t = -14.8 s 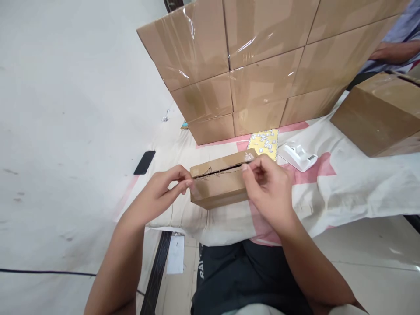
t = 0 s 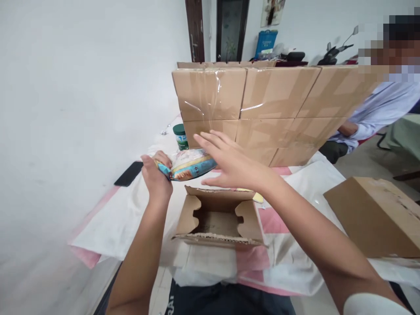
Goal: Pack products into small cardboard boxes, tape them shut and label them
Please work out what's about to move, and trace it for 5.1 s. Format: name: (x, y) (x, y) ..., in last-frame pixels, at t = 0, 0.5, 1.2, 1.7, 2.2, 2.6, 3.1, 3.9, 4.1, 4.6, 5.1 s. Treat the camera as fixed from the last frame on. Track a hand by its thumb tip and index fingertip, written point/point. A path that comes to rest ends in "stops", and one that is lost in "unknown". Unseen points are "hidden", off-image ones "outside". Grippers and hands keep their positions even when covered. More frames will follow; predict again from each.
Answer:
small cardboard box with torn corrugated patch: (219, 220) (217, 226) (217, 221) (224, 227) (230, 228) (227, 224) stops
blue and yellow snack bag: (190, 164) (216, 180) (204, 208) (205, 219) (214, 220) (223, 221) hidden hidden hidden hidden hidden
left hand: (139, 152)/(165, 171) (178, 238)/(195, 226) (188, 236)/(181, 222) (194, 236)/(186, 220) (194, 241)/(204, 223) (192, 223)/(185, 201) (216, 239)/(222, 221) (212, 242)/(222, 218) stops
right hand: (196, 178)/(196, 147) (228, 198)/(232, 194) (216, 217)/(212, 207) (222, 226)/(216, 226) unknown

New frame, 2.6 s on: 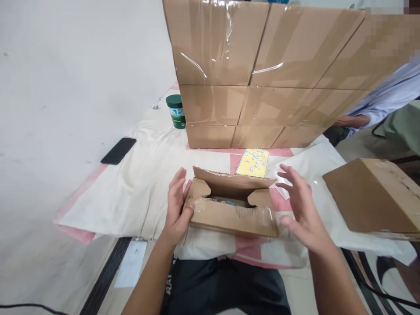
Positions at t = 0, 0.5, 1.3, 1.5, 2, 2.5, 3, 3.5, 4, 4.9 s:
left hand: (192, 203)/(184, 180) (219, 220)/(225, 201) (214, 222)/(225, 199) (212, 222)/(224, 199) (211, 221)/(223, 199) (214, 221)/(224, 198) (213, 219)/(225, 199) (213, 219)/(225, 199) (212, 219)/(226, 198) (209, 215)/(224, 197)
right hand: (280, 211)/(282, 172) (291, 188)/(281, 185) (283, 180)/(291, 187) (284, 179)/(293, 187) (282, 176)/(291, 187) (287, 182)/(299, 192) (293, 186)/(299, 195) (299, 191)/(300, 196) (297, 191)/(299, 198) (299, 191)/(304, 210)

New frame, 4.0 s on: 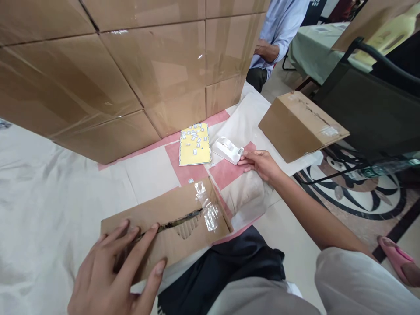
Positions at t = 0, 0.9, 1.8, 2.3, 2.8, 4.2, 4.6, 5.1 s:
small cardboard box with torn corrugated patch: (167, 226) (167, 229) (168, 233) (168, 233) (174, 222) (179, 214) stops
strip of clear tape: hidden hidden (201, 271) (168, 288) hidden outside (113, 247) (110, 239)
left hand: (154, 256)/(153, 227) (151, 250)/(153, 224) (194, 289)/(200, 309) (146, 295)/outside outside (93, 313)/(73, 298) (114, 275)/(93, 264) (119, 263)/(101, 242)
right hand: (241, 154)/(245, 159) (241, 156)/(252, 170) (216, 289)/outside (204, 245)/(215, 239) (214, 192)/(206, 179) (217, 188)/(202, 170) stops

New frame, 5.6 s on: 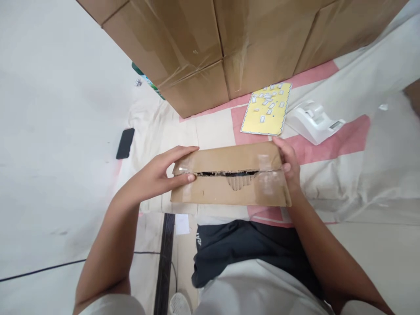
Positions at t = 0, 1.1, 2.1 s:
small cardboard box with torn corrugated patch: (231, 175) (223, 185) (216, 186)
strip of clear tape: (186, 171) (186, 183) (194, 175)
left hand: (192, 176)/(197, 150) (187, 147)/(200, 150) unknown
right hand: (280, 167)/(267, 142) (266, 115)/(267, 119) (269, 189)/(262, 165)

